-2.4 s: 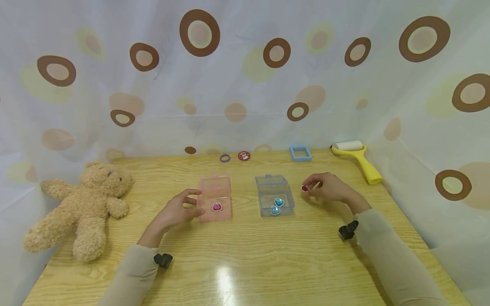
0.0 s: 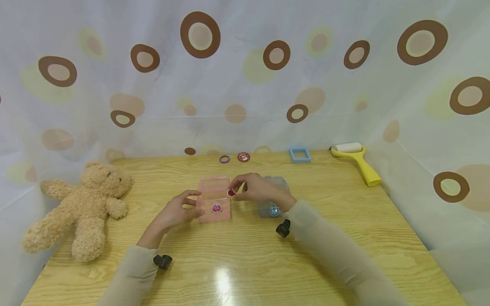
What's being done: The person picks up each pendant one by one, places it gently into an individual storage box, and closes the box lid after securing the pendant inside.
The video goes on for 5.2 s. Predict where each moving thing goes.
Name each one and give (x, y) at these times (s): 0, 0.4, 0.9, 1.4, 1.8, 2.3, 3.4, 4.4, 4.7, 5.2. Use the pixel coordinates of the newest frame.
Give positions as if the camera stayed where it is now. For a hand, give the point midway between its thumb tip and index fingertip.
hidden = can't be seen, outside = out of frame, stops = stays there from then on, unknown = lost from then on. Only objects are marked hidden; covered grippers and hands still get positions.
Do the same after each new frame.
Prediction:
pink gem pendant: (231, 192) (224, 197) (220, 202) (218, 205) (217, 210) (217, 214) stops
right hand: (237, 193) (230, 197) (227, 202) (224, 205) (224, 204) (225, 200) (231, 182) (232, 178) (234, 173) (233, 173)

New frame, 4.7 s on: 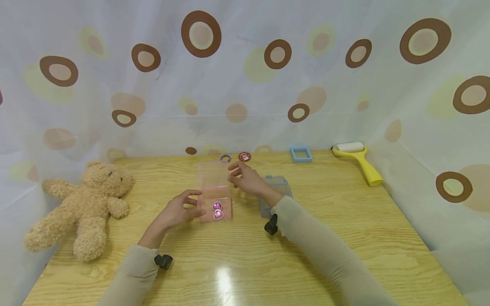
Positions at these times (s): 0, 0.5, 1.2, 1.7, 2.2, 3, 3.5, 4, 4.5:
left hand: (211, 199) (211, 200) (210, 199) (207, 199) (208, 201) (208, 198) (208, 190) (230, 188) (252, 191)
right hand: (235, 172) (234, 172) (233, 181) (232, 190) (234, 195) (235, 196) (247, 185) (267, 174) (283, 169)

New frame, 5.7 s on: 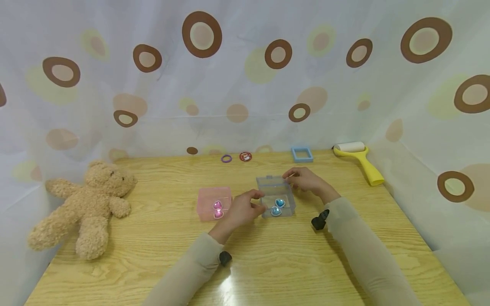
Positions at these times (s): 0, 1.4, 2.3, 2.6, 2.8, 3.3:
right hand: (289, 177) (296, 165) (296, 185) (296, 190) (296, 191) unknown

